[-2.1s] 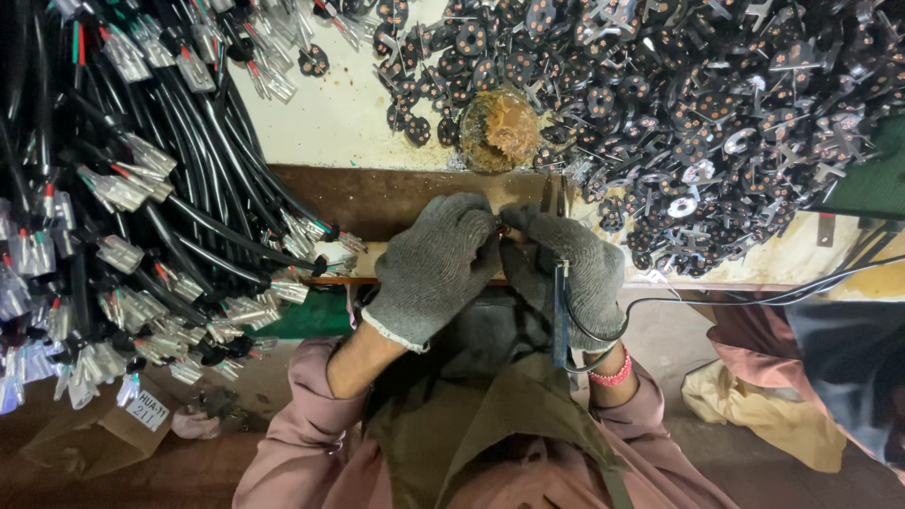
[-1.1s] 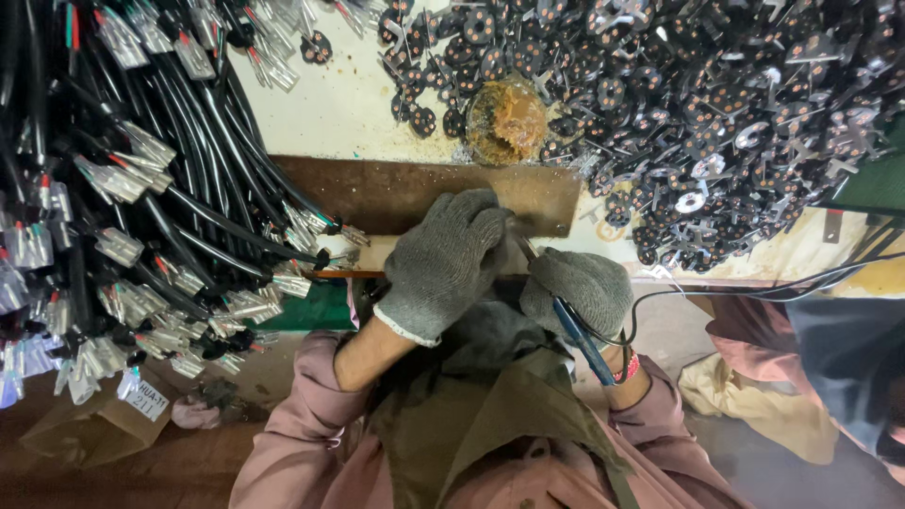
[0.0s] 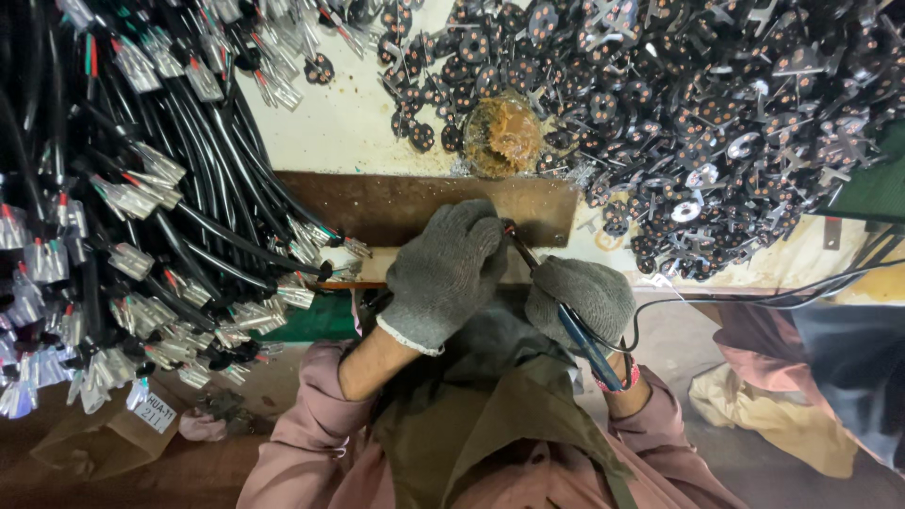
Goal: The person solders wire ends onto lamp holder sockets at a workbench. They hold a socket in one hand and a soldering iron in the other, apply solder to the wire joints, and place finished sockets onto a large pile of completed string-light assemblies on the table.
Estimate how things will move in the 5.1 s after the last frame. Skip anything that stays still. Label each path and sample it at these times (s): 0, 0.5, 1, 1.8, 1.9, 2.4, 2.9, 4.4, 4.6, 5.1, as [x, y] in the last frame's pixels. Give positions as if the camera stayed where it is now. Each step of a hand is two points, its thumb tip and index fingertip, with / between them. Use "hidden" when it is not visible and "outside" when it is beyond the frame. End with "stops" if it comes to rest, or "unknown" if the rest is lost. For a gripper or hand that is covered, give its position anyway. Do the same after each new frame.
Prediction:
blue-handled soldering iron: [567, 314] [573, 311] [558, 317] [571, 312] [572, 313] [615, 336] [589, 290] [655, 353] [599, 300] [548, 276]
round black socket with attached cable: [508, 226] [511, 232] [509, 230] [510, 229] [510, 229] [453, 225] [461, 220] [460, 219] [504, 224] [491, 234]
left hand: [500, 248]/[498, 228] [498, 249]/[496, 232] [498, 258]/[498, 234] [496, 249]/[493, 235] [496, 249]/[493, 234] [454, 232]/[444, 231] [457, 225]/[445, 230] [457, 225]/[450, 228] [494, 229]/[485, 227] [477, 264]/[472, 237]
right hand: [528, 298]/[542, 276] [543, 288]/[550, 276] [527, 302]/[538, 278] [535, 299]/[550, 273] [534, 300]/[549, 274] [583, 279]/[589, 265] [557, 225]/[558, 221] [600, 278]/[607, 267] [567, 267]/[573, 262] [516, 233]/[543, 241]

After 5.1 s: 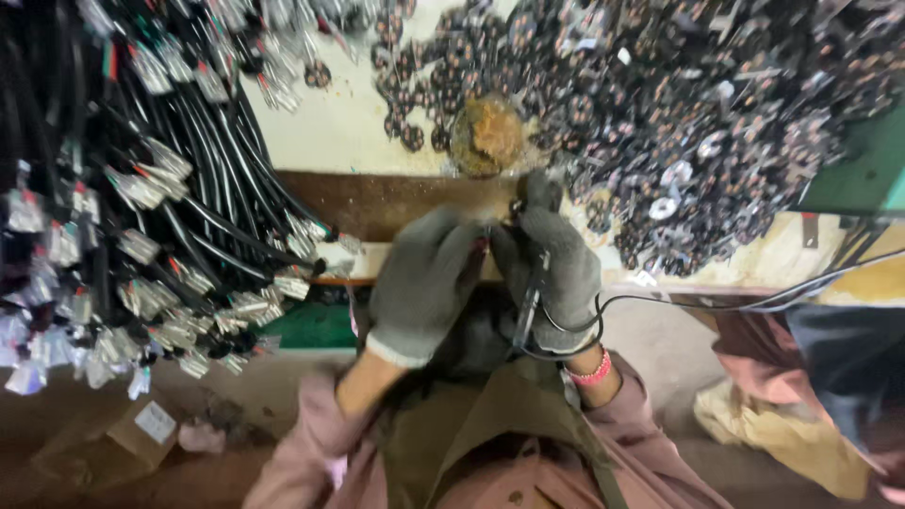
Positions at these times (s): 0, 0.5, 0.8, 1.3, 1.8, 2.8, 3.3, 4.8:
blue-handled soldering iron: [537, 276] [612, 249] [601, 255] [592, 252] [595, 256] [607, 314] [569, 295] [590, 302]
black cable with red and green wires: hidden hidden hidden hidden hidden [507, 281] [516, 260] [481, 266]
left hand: [470, 265]/[465, 238] outside [464, 275]/[469, 218] [282, 173]/[253, 159] [237, 162]/[220, 153] [457, 296]/[459, 262] [495, 281]/[490, 241] [471, 281]/[474, 265]
right hand: [506, 234]/[532, 242] [600, 228]/[573, 234] [564, 235]/[550, 243] [561, 220]/[594, 213] [553, 226]/[580, 214] [562, 265]/[552, 251] [533, 265]/[532, 258] [516, 280]/[523, 266]

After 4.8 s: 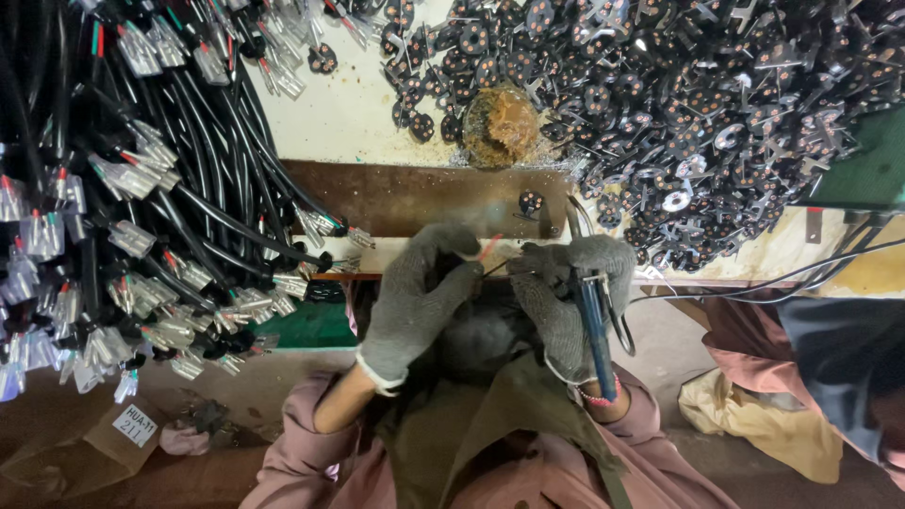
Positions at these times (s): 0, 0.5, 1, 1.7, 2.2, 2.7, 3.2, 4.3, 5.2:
blue-handled soldering iron: [591, 297] [555, 309] [593, 291] [572, 275] [547, 281] [570, 300] [552, 306] [567, 302] [567, 302]
round black socket with metal tab: [530, 202] [530, 202] [530, 202] [520, 212] [492, 214] stops
black cable with red and green wires: [481, 262] [485, 264] [508, 280] [490, 171] [475, 231] [485, 224] hidden hidden hidden
left hand: [472, 277]/[476, 260] [478, 279]/[480, 265] [496, 292]/[496, 279] [499, 181]/[483, 170] [477, 241]/[472, 230] [487, 238]/[481, 227] [491, 243]/[481, 237] [498, 254]/[488, 234] [497, 258]/[491, 234]
right hand: [516, 275]/[523, 261] [491, 294]/[508, 282] [525, 281]/[566, 254] [514, 241]/[535, 217] [498, 258]/[518, 234] [543, 292]/[550, 264] [525, 287]/[537, 266] [531, 284]/[542, 264] [539, 284]/[547, 269]

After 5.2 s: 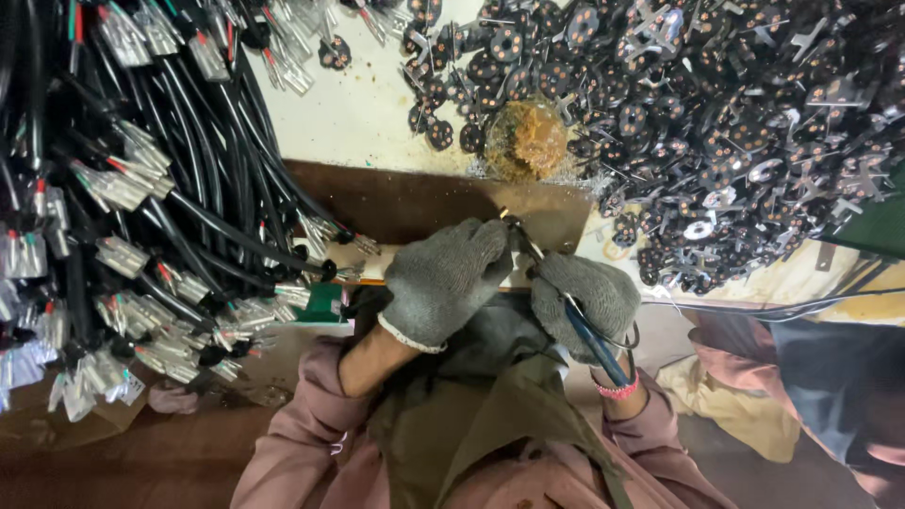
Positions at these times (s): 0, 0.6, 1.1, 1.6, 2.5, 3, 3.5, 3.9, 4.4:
blue-handled soldering iron: [573, 310] [575, 309] [605, 312] [592, 296] [584, 231] [606, 240] [605, 260] [598, 266] [599, 277]
round black socket with metal tab: [509, 221] [509, 221] [506, 234] [515, 236] [522, 189] [519, 191] [522, 202] [518, 208] [527, 216]
black cable with red and green wires: hidden hidden hidden hidden [492, 215] [521, 217] [519, 230] [508, 231] [515, 240]
left hand: [505, 261]/[501, 236] [503, 261]/[499, 237] [496, 256]/[495, 236] [510, 263]/[502, 248] [513, 218]/[500, 192] [514, 237]/[520, 208] [506, 240]/[510, 199] [506, 241]/[503, 230] [507, 253]/[504, 238]
right hand: [545, 288]/[555, 275] [553, 285]/[561, 275] [572, 272]/[576, 262] [540, 263]/[557, 245] [527, 206]/[562, 174] [491, 223]/[528, 189] [538, 237]/[595, 209] [536, 263]/[588, 226] [535, 261]/[597, 234]

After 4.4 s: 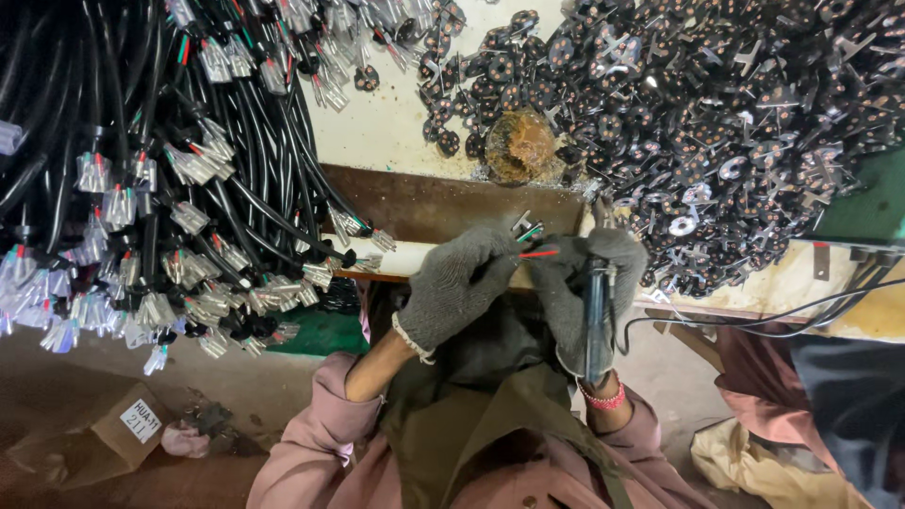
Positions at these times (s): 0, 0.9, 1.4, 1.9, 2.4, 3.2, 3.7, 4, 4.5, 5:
blue-handled soldering iron: [597, 287] [596, 279] [597, 292] [602, 302] [597, 300] [569, 292] [566, 295] [565, 296] [573, 324] [570, 323]
round black socket with metal tab: [526, 228] [527, 226] [526, 228] [521, 234] [459, 102] [516, 242] stops
black cable with red and green wires: [518, 253] [517, 250] [518, 254] [515, 254] [465, 114] [511, 255] [515, 248] hidden hidden hidden
left hand: [510, 264]/[507, 251] [512, 262]/[510, 253] [518, 265]/[515, 253] [502, 265]/[504, 249] [484, 152]/[478, 150] [497, 264]/[501, 251] [508, 265]/[511, 245] [505, 259]/[506, 239] [505, 249]/[499, 245] [511, 259]/[505, 246]
right hand: [537, 273]/[593, 246] [545, 249]/[567, 241] [544, 269]/[550, 250] [544, 278]/[591, 266] [552, 262]/[570, 256] [523, 257]/[535, 237] [523, 265]/[536, 237] [520, 259]/[537, 238] [555, 300]/[552, 272] [547, 307]/[548, 281]

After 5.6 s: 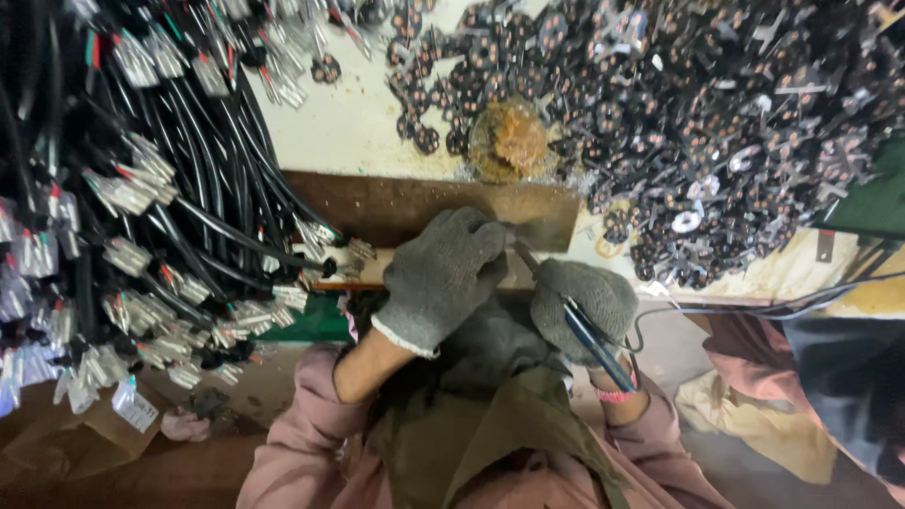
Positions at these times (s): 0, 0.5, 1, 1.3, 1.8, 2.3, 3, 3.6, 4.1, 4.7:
blue-handled soldering iron: [571, 308] [577, 316] [562, 314] [569, 309] [571, 310] [566, 331] [564, 324] [561, 324] [644, 335] [603, 285]
round black socket with metal tab: [508, 235] [512, 238] [508, 228] [509, 229] [511, 232] [512, 246] [510, 232] [509, 233] [493, 231] [466, 218]
left hand: [496, 259]/[501, 240] [500, 257]/[496, 247] [499, 254]/[497, 241] [502, 256]/[500, 240] [504, 262]/[500, 242] [501, 270]/[494, 256] [502, 262]/[503, 242] [502, 263]/[503, 243] [485, 252]/[480, 239] [457, 225]/[448, 232]
right hand: [539, 296]/[548, 270] [535, 305]/[548, 278] [524, 299]/[541, 275] [530, 296]/[548, 271] [532, 297]/[548, 273] [535, 316]/[548, 292] [535, 295]/[545, 279] [530, 294]/[545, 277] [568, 292]/[593, 279] [561, 217]/[592, 215]

